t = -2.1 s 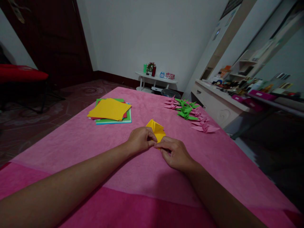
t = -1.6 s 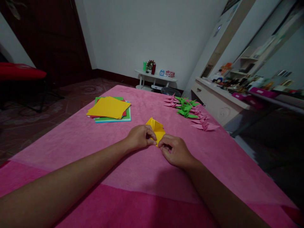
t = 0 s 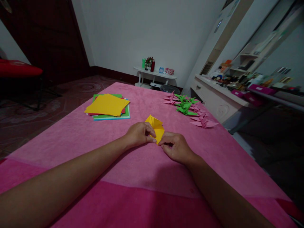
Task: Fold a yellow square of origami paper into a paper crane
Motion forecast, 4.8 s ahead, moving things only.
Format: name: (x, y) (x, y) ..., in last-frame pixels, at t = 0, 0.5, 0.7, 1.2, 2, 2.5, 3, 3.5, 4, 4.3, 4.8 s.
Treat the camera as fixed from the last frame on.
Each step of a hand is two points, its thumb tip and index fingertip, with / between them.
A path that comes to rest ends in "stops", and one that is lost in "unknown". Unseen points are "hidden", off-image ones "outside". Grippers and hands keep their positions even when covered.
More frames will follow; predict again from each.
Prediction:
partly folded yellow origami paper: (156, 128) (156, 128) (156, 128) (155, 129) (156, 129) (156, 129) (156, 128) (154, 128) (157, 125) (158, 120) (157, 122)
left hand: (156, 141)/(156, 137) (155, 141)/(155, 137) (155, 141)/(155, 137) (155, 142)/(155, 137) (153, 138)/(155, 137) (149, 134)/(154, 135) (150, 134)/(154, 135) (151, 135)/(146, 115) (158, 125)/(155, 127) (158, 120)/(157, 122) (161, 121)/(158, 124)
right hand: (165, 145)/(159, 146) (165, 147)/(159, 151) (165, 147)/(160, 151) (166, 147)/(158, 148) (164, 147)/(158, 150) (164, 149)/(159, 153) (164, 147)/(159, 150) (157, 126)/(159, 123) (162, 121)/(162, 122) (167, 122)/(170, 118) (167, 121)/(165, 125)

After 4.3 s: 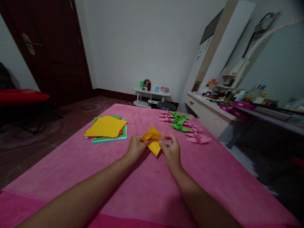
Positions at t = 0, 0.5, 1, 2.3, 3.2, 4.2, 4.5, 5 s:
partly folded yellow origami paper: (153, 140) (152, 142) (150, 143) (151, 145) (149, 143) (154, 148) (155, 151) (154, 154)
right hand: (161, 141)/(164, 137) (161, 140)/(159, 145) (158, 143)/(157, 143) (155, 145)/(157, 146) (156, 145)/(156, 147) (161, 143)/(161, 137) stops

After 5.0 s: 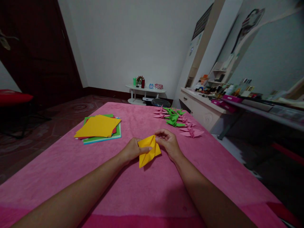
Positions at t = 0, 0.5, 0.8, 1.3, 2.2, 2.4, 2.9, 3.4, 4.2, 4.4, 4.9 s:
partly folded yellow origami paper: (149, 150) (148, 151) (146, 153) (145, 155) (145, 154) (144, 153) (144, 154) (144, 153) (144, 155) (144, 157) (144, 158)
left hand: (153, 149)/(152, 149) (154, 145)/(152, 147) (154, 141)/(152, 147) (154, 142)/(150, 149) (151, 139)/(149, 145) (150, 138)/(149, 143) (149, 139)/(149, 143) (149, 138)/(149, 144) (149, 139)/(148, 145) (150, 141)/(150, 145) (151, 143)/(151, 146)
right hand: (156, 138)/(156, 134) (153, 140)/(153, 140) (152, 141)/(153, 140) (153, 140)/(152, 142) (152, 142)/(152, 141) (151, 142)/(151, 141) (149, 142)/(150, 142) (150, 142)/(150, 142) (151, 142)/(149, 141) (150, 141)/(151, 142) (150, 143)/(152, 142)

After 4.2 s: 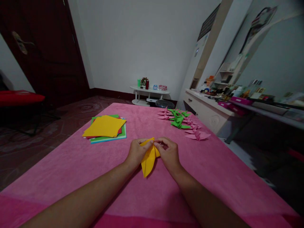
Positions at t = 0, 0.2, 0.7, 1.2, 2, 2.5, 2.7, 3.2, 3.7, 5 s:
left hand: (155, 141)/(154, 147) (156, 142)/(155, 147) (157, 144)/(156, 147) (156, 146)/(156, 148) (157, 147)/(157, 151) (157, 149)/(154, 151) (155, 151)/(151, 155) (150, 143)/(151, 144) (148, 149)/(152, 146) (152, 150)/(153, 150)
right hand: (156, 143)/(154, 143) (155, 143)/(156, 143) (155, 144)/(158, 143) (155, 145)/(157, 144) (157, 145)/(158, 147) (156, 146)/(155, 148) (155, 147)/(153, 149) (153, 147)/(156, 145) (159, 147)/(154, 145) (159, 148)/(154, 149)

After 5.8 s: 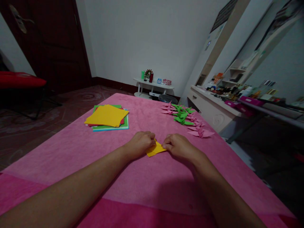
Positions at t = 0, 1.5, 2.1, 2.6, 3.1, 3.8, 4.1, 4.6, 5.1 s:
partly folded yellow origami paper: (155, 149) (153, 134) (151, 134) (152, 137) (154, 141) (155, 138) (155, 139) (152, 144) (153, 144)
left hand: (154, 144)/(153, 145) (157, 134)/(154, 136) (157, 136)/(154, 134) (157, 138)/(156, 136) (160, 143)/(158, 141) (158, 138)/(155, 138) (157, 135)/(157, 133) (155, 135)/(154, 137) (156, 134)/(154, 138)
right hand: (166, 145)/(164, 149) (159, 135)/(160, 138) (158, 136)/(158, 137) (158, 137)/(159, 135) (156, 139)/(157, 141) (158, 136)/(159, 140) (157, 137)/(158, 140) (155, 139)/(155, 143) (157, 139)/(156, 143)

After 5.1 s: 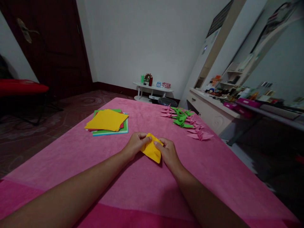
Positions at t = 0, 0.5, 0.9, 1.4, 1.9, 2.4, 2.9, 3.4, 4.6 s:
partly folded yellow origami paper: (152, 148) (152, 150) (149, 152) (160, 133) (159, 135) (159, 140) (155, 137) (155, 137) (150, 139)
left hand: (154, 138)/(153, 142) (156, 141)/(154, 144) (154, 139)/(152, 144) (158, 142)/(159, 141) (157, 145)/(156, 144) (157, 143)/(156, 145) (152, 136)/(151, 140) (149, 135)/(151, 138) (151, 137)/(151, 138)
right hand: (155, 142)/(154, 147) (156, 143)/(156, 149) (154, 144)/(155, 150) (167, 134)/(165, 135) (167, 134)/(166, 138) (166, 134)/(164, 136) (161, 137)/(159, 137) (162, 137)/(160, 139) (154, 140)/(154, 146)

